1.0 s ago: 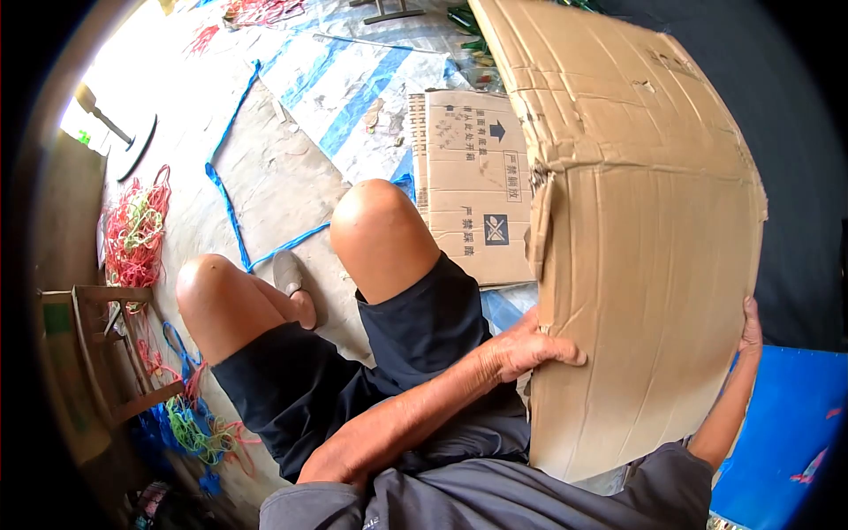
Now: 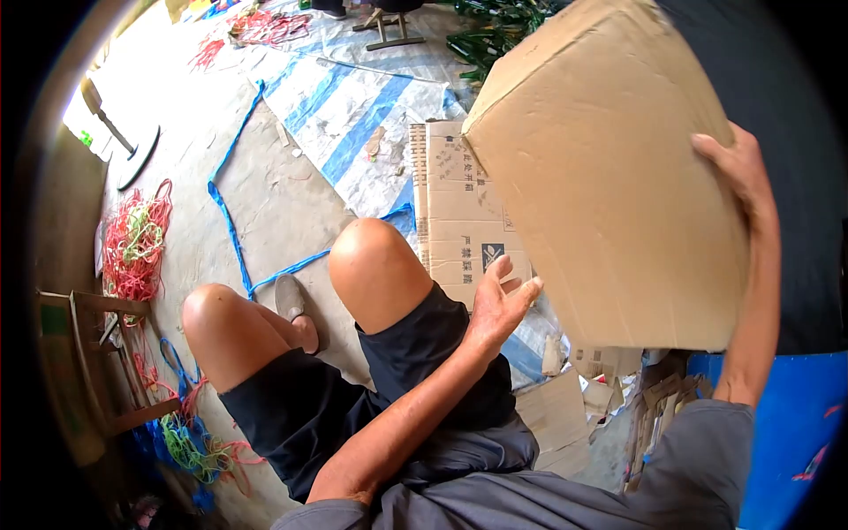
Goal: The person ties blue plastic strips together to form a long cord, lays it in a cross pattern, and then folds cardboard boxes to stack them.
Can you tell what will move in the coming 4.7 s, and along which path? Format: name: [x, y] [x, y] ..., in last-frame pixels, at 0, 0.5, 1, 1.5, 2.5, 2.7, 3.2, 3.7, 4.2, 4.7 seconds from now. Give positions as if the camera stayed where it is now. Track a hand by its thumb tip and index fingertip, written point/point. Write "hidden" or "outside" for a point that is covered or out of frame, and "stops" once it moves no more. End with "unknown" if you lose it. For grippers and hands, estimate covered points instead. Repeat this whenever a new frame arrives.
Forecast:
large flattened brown cardboard box: [616, 179] [513, 173] [458, 197] [454, 213] [470, 181] [467, 165] [369, 151] [218, 198] [213, 245] [215, 261]
left hand: [541, 280]/[505, 259] [526, 209]/[517, 219] [483, 239]/[473, 236] [478, 241]/[466, 238] [506, 230]/[494, 211] [456, 185]/[442, 169] [193, 155]/[221, 149] [114, 270]/[134, 247] [153, 370]/[160, 337] [170, 367]/[180, 351]
right hand: [696, 138]/[695, 129] [535, 199]/[553, 189] [498, 272]/[498, 252] [551, 337]/[540, 348] [600, 315]/[572, 305] [608, 287]/[579, 276] [545, 186]/[517, 176] [238, 206]/[243, 204] [204, 314]/[213, 293] [207, 335]/[210, 326]

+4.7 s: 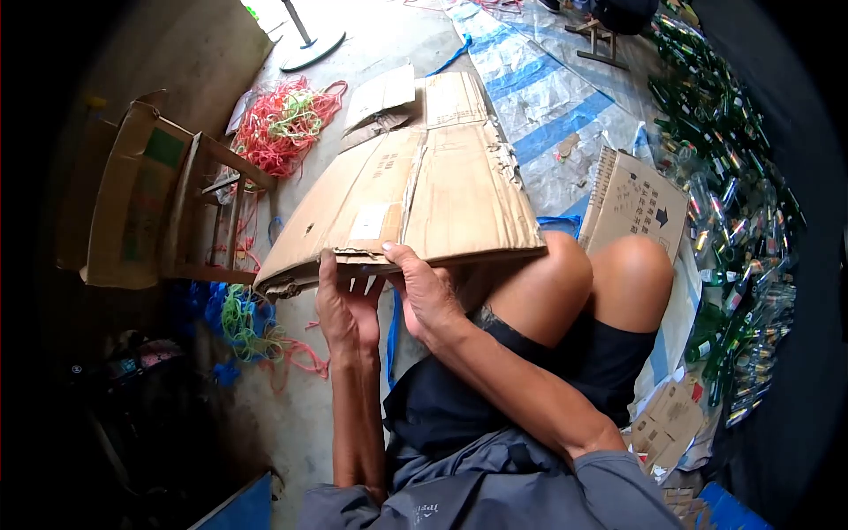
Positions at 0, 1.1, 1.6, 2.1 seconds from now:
large flattened brown cardboard box: [408, 179] [394, 212] [399, 216] [422, 187]
left hand: [326, 255]/[340, 244] [334, 302]/[333, 291] [366, 335]/[367, 332] [389, 314]/[384, 308]
right hand: [390, 246]/[391, 237] [580, 374]/[555, 356] [701, 345]/[669, 329] [623, 349]/[619, 353]

